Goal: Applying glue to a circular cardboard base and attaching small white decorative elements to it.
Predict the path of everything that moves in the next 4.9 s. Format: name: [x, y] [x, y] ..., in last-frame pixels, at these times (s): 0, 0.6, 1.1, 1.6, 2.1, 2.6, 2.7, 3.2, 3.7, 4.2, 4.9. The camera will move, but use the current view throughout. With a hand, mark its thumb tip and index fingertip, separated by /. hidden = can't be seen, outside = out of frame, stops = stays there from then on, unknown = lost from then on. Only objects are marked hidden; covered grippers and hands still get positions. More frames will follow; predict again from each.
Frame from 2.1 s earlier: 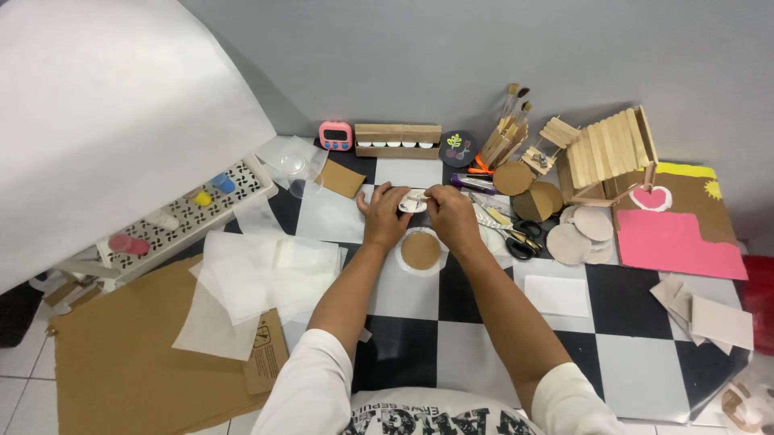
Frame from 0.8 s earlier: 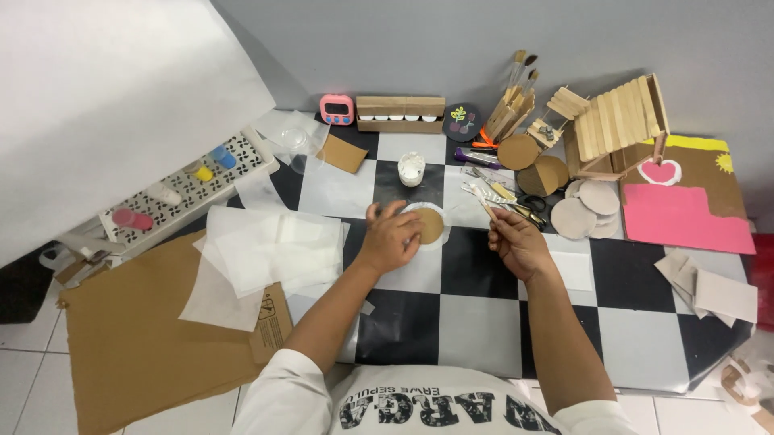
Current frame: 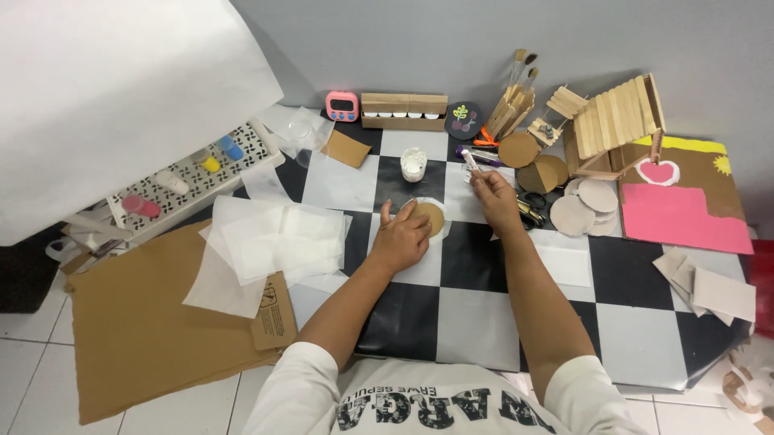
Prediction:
wooden glue stick: [472, 163] [453, 240] [458, 233] [429, 237] [445, 238] [443, 238] [444, 237] [442, 236] [455, 232] [461, 229] [462, 225]
right hand: [478, 178]/[473, 177] [467, 243]/[463, 237] [475, 236]/[470, 231] [445, 239]/[440, 236] [460, 240]/[455, 236] [453, 239]/[452, 237] [453, 236]/[452, 233] [450, 237]/[451, 235] [467, 231]/[465, 228] [475, 228]/[474, 226] [480, 229]/[474, 222]

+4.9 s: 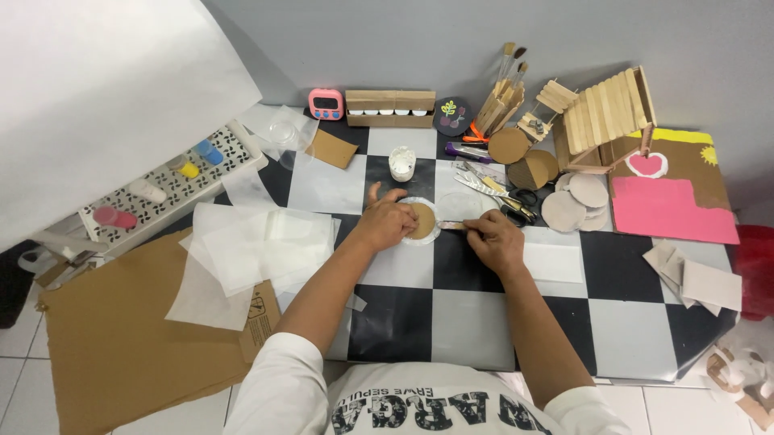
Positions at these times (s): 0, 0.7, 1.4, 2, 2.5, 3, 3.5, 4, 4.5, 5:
wooden glue stick: [452, 225] [457, 218] [455, 217] [457, 224] [459, 216] [454, 229] [440, 235] [424, 241] [454, 231] [457, 224]
right hand: [470, 229]/[465, 222] [474, 222]/[469, 215] [474, 220]/[467, 213] [473, 224]/[468, 219] [476, 219]/[471, 211] [471, 229]/[465, 223] [453, 236]/[448, 228] [441, 242]/[435, 237] [473, 234]/[467, 226] [475, 228]/[471, 220]

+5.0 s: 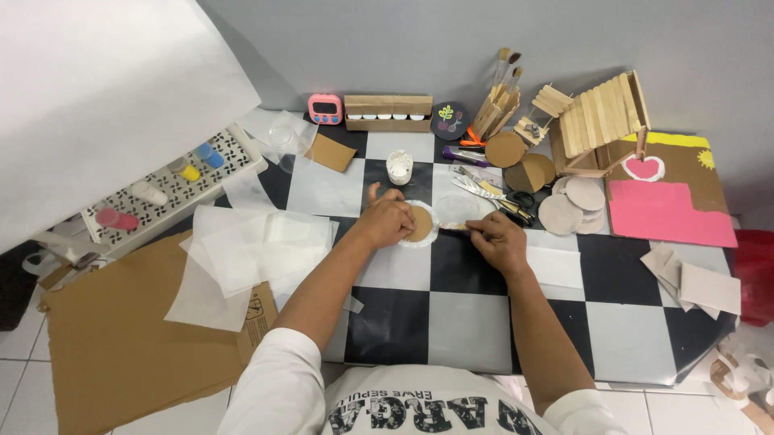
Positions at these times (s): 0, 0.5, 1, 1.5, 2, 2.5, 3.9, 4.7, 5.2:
wooden glue stick: [453, 226] [453, 224] [447, 232] [446, 238] [453, 222] [453, 227] [425, 200] [415, 164] [415, 164]
left hand: [410, 230]/[411, 229] [410, 229]/[413, 228] [410, 229]/[412, 228] [409, 228]/[413, 229] [409, 230]/[413, 230] [409, 229]/[413, 229] [422, 256]/[415, 229] [423, 248]/[414, 235] [433, 251]/[416, 232]
right hand: [472, 230]/[468, 223] [469, 229]/[466, 221] [465, 237]/[459, 229] [464, 240]/[459, 235] [471, 228]/[465, 222] [470, 232]/[465, 226] [442, 196]/[436, 195] [449, 140]/[442, 120] [500, 203]/[497, 191]

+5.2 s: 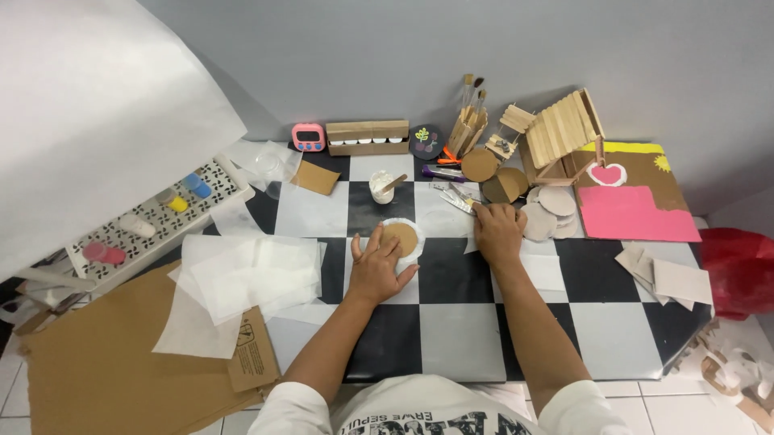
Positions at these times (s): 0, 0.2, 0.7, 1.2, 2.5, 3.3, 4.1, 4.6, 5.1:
yellow utility knife: [462, 196] [464, 203] [460, 203] [458, 216] [440, 235] [417, 245] [442, 219] [467, 243] [467, 243]
black-handled scissors: [466, 207] [489, 214] [516, 222] [501, 235] stops
left hand: [419, 264]/[400, 248] [418, 266]/[401, 247] [419, 267]/[401, 247] [403, 260]/[403, 245] [407, 260]/[402, 244] [406, 261]/[402, 245] [408, 257]/[401, 245] [381, 215]/[361, 195] [383, 201]/[376, 182]
right hand: [479, 216]/[475, 205] [485, 219]/[482, 205] [474, 218]/[472, 207] [465, 221]/[458, 219] [457, 254]/[450, 242] [438, 269]/[428, 254] [446, 225]/[445, 208] [405, 188]/[402, 162] [396, 180]/[394, 177]

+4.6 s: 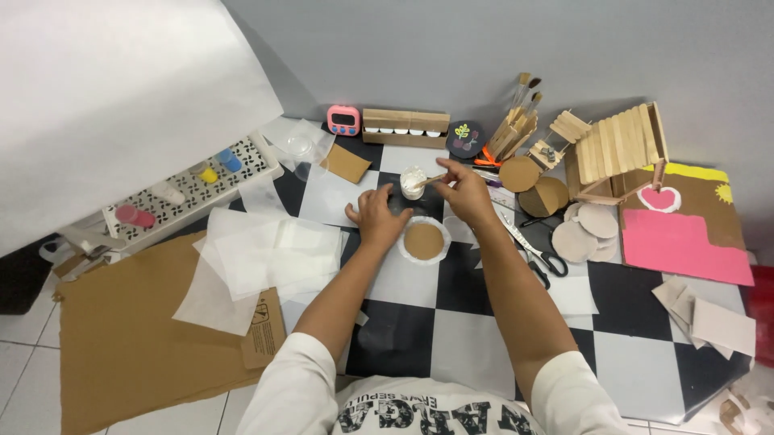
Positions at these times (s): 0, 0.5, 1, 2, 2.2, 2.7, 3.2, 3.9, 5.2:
wooden glue stick: [429, 180] [419, 173] [431, 178] [438, 229] [431, 230] [432, 228] [424, 236] [425, 239] [437, 241]
left hand: [408, 211]/[391, 187] [412, 197]/[408, 176] [413, 196]/[407, 176] [440, 277]/[423, 250] [439, 278]/[422, 249] [437, 278]/[421, 250] [437, 278]/[421, 251] [437, 277]/[421, 250] [423, 222]/[433, 194]
right hand: [437, 187]/[438, 159] [429, 178]/[427, 174] [450, 174]/[444, 174] [455, 234]/[457, 227] [450, 237]/[448, 231] [451, 238]/[447, 232] [445, 245]/[440, 238] [447, 247]/[441, 241] [461, 248]/[453, 241]

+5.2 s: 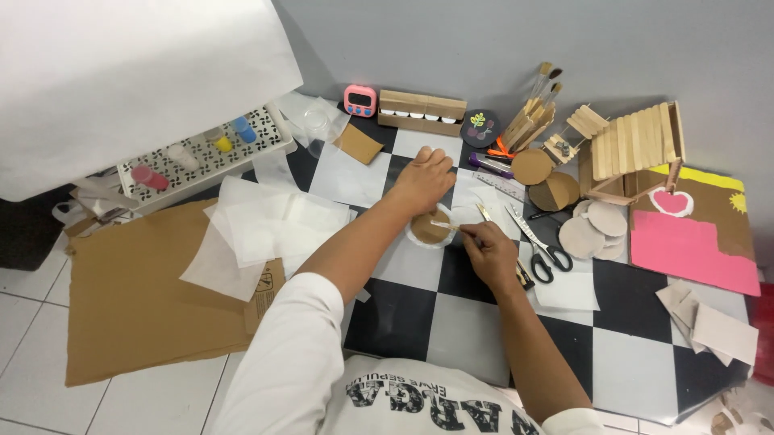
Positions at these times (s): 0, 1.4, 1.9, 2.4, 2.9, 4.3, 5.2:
wooden glue stick: [445, 225] [426, 226] [427, 227] [427, 232] [429, 232] [440, 242] [438, 214]
left hand: [432, 206]/[444, 179] [436, 191]/[445, 186] [437, 188]/[442, 185] [440, 187]/[442, 186] [439, 186]/[440, 186] [433, 202]/[430, 206] [435, 250]/[430, 230]
right hand: [467, 234]/[460, 227] [444, 235]/[439, 228] [448, 235]/[439, 229] [446, 236]/[441, 234] [447, 237]/[443, 233] [456, 248]/[454, 243] [453, 229]/[448, 220]

